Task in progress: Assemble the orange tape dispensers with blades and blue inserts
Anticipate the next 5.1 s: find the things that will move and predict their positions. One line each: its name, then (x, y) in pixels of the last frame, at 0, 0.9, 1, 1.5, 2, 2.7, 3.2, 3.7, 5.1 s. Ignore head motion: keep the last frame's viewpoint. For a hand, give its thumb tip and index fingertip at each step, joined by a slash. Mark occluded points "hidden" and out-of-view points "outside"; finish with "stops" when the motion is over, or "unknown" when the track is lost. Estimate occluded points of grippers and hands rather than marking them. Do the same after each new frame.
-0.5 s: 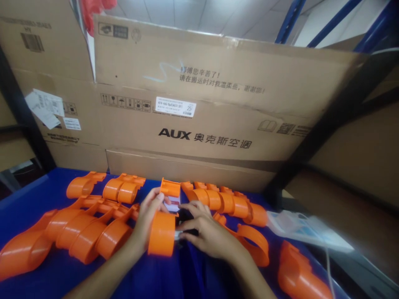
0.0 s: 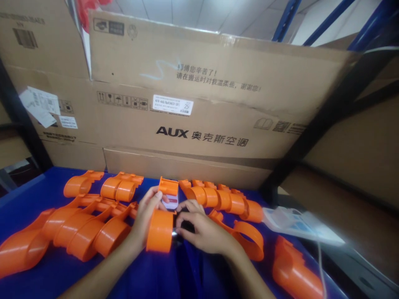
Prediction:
orange tape dispenser body: (162, 218) (164, 222) (165, 222) (170, 229) (168, 228) (170, 230) (174, 231) (172, 230) (176, 237)
silver metal blade: hidden (189, 208) (189, 203) (193, 191) (194, 190) (194, 190) (185, 189) (180, 188) (178, 191)
left hand: (162, 191)/(164, 198) (164, 194)/(167, 201) (165, 194)/(167, 201) (169, 199)/(169, 202) (168, 198)/(170, 202) (172, 197)/(174, 209) (175, 201)/(178, 207) (174, 198)/(177, 207) (175, 202)/(176, 199)
right hand: (180, 228)/(179, 230) (198, 199)/(194, 200) (203, 199)/(195, 198) (200, 191)/(197, 193) (200, 191)/(198, 191) (200, 191)/(195, 189) (192, 199)/(188, 189) (191, 204)/(185, 189) (198, 203)/(195, 189)

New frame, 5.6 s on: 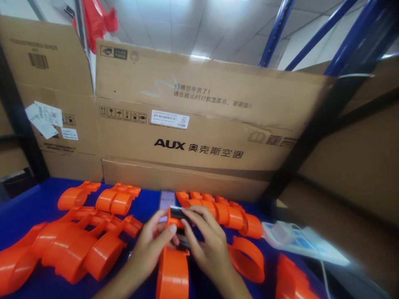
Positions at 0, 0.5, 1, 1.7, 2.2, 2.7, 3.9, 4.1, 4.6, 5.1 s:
orange tape dispenser body: (174, 256) (169, 260) (167, 265) (165, 258) (166, 257) (167, 257) (164, 257) (165, 257) (164, 262) (164, 268)
black blade holder: (178, 213) (170, 212) (173, 216) (168, 211) (167, 211) (168, 212) (170, 214) (170, 214) (171, 213) hidden
small blue side insert: hidden hidden hidden (206, 223) (193, 216) (187, 222) (181, 219) (181, 220) (183, 219) (174, 227)
left hand: (175, 224)/(174, 211) (173, 222)/(172, 215) (174, 223)/(171, 223) (169, 217)/(168, 218) (171, 217)/(170, 216) (170, 217)/(170, 217) (173, 220)/(171, 217) (173, 220)/(172, 217) (174, 221)/(175, 209) (178, 234)/(173, 212)
right hand: (187, 221)/(181, 209) (197, 212)/(190, 203) (200, 226)/(203, 230) (209, 216)/(210, 219) (195, 213)/(197, 210) (185, 221)/(186, 212) (182, 227)/(183, 231) (183, 227)/(183, 230) (192, 217)/(188, 215) (181, 226)/(179, 216)

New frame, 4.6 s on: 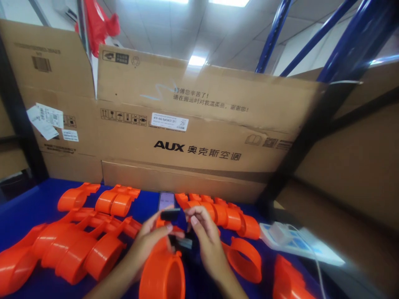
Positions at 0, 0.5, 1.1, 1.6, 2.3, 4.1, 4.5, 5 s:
orange tape dispenser body: (163, 262) (164, 269) (162, 269) (160, 266) (154, 256) (167, 245) (181, 231) (182, 234)
small blue side insert: (182, 220) (174, 228) (173, 228) (167, 220) (150, 211) (156, 210) (161, 215) (162, 215)
flat blue plastic insert: hidden hidden hidden hidden hidden (188, 205) (188, 212) (186, 216)
left hand: (174, 222)/(175, 209) (178, 234)/(172, 213) (175, 223)/(179, 213) (166, 214)/(174, 210) (147, 203)/(161, 199) (156, 209)/(158, 198) (164, 215)/(159, 200) (165, 216)/(161, 201)
right hand: (191, 217)/(187, 216) (180, 226)/(178, 217) (177, 223)/(178, 215) (185, 216)/(182, 220) (185, 257)/(190, 266) (193, 212)/(191, 202) (192, 222)/(190, 205) (189, 223)/(186, 208)

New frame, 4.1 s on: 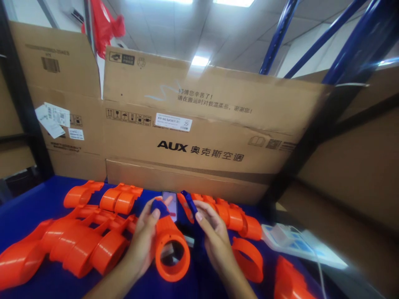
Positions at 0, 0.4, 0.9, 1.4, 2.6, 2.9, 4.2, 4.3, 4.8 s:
orange tape dispenser body: (170, 243) (183, 229) (185, 232) (181, 230) (174, 222) (188, 220) (155, 196) (155, 198) (153, 203)
small blue side insert: (159, 208) (164, 214) (165, 214) (163, 220) (176, 205) (178, 202) hidden hidden hidden
flat blue plastic insert: (191, 204) (191, 211) (188, 215) (189, 218) (182, 220) (195, 205) hidden hidden hidden
left hand: (159, 208)/(161, 197) (168, 214)/(163, 199) (168, 215)/(164, 200) (167, 220)/(164, 195) (167, 213)/(162, 194) unknown
right hand: (196, 212)/(194, 202) (195, 221)/(193, 205) (192, 222)/(189, 207) (190, 230)/(190, 205) (183, 233)/(189, 203) (201, 219)/(198, 200) (207, 212)/(192, 213) stops

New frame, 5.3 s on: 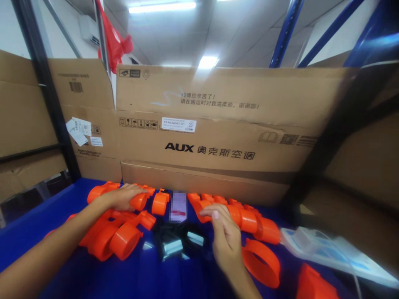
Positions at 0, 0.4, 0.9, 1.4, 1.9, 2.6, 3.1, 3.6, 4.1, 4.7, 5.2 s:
orange tape dispenser body: (142, 192) (143, 187) (193, 239) (178, 238) (162, 228) (165, 232) (166, 238) (169, 241) (169, 243) (167, 240) (173, 240)
silver metal blade: (195, 238) (195, 238) (195, 238) (195, 238) (191, 235) (192, 235) (193, 213) (195, 204) (198, 205) (194, 205) (189, 202)
right hand: (215, 211)/(200, 214) (213, 211)/(201, 208) (208, 202)/(205, 210) (201, 205)/(196, 217) (195, 230)/(195, 234) (194, 235)/(194, 233) (196, 212)/(195, 209) (200, 212)/(199, 200) (201, 206)/(199, 208) (198, 209)/(195, 211) (201, 207)/(201, 205)

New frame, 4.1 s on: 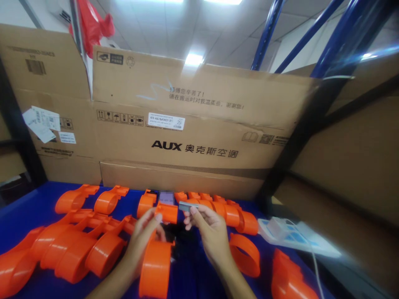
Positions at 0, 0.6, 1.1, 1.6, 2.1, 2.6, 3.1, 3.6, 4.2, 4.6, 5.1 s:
orange tape dispenser body: (158, 253) (157, 252) (164, 251) (163, 252) (167, 256) (163, 255) (162, 252) (164, 256) (164, 254) (165, 257) (167, 259)
silver metal blade: (188, 207) (184, 207) (179, 204) (175, 205) (172, 208) (170, 206) (167, 204) (172, 207) (171, 206) (171, 208) hidden
black blade holder: hidden hidden hidden hidden hidden hidden hidden hidden (187, 234) (184, 218) (176, 215)
left hand: (161, 213)/(161, 221) (162, 212)/(163, 223) (164, 213)/(165, 213) (164, 214)/(168, 218) (169, 218)/(171, 226) (166, 216)/(166, 216) (165, 214)/(166, 216) (168, 217)/(168, 214) (168, 217)/(169, 215) (169, 218)/(170, 216) (173, 224)/(173, 214)
right hand: (191, 208)/(188, 209) (187, 211)/(184, 213) (191, 208)/(190, 205) (186, 213)/(183, 212) (183, 216)/(180, 212) (195, 239)/(192, 242) (188, 254)/(187, 246) (178, 241)/(182, 245) (181, 232)/(185, 238) (185, 218)/(185, 215) (181, 223)/(177, 212)

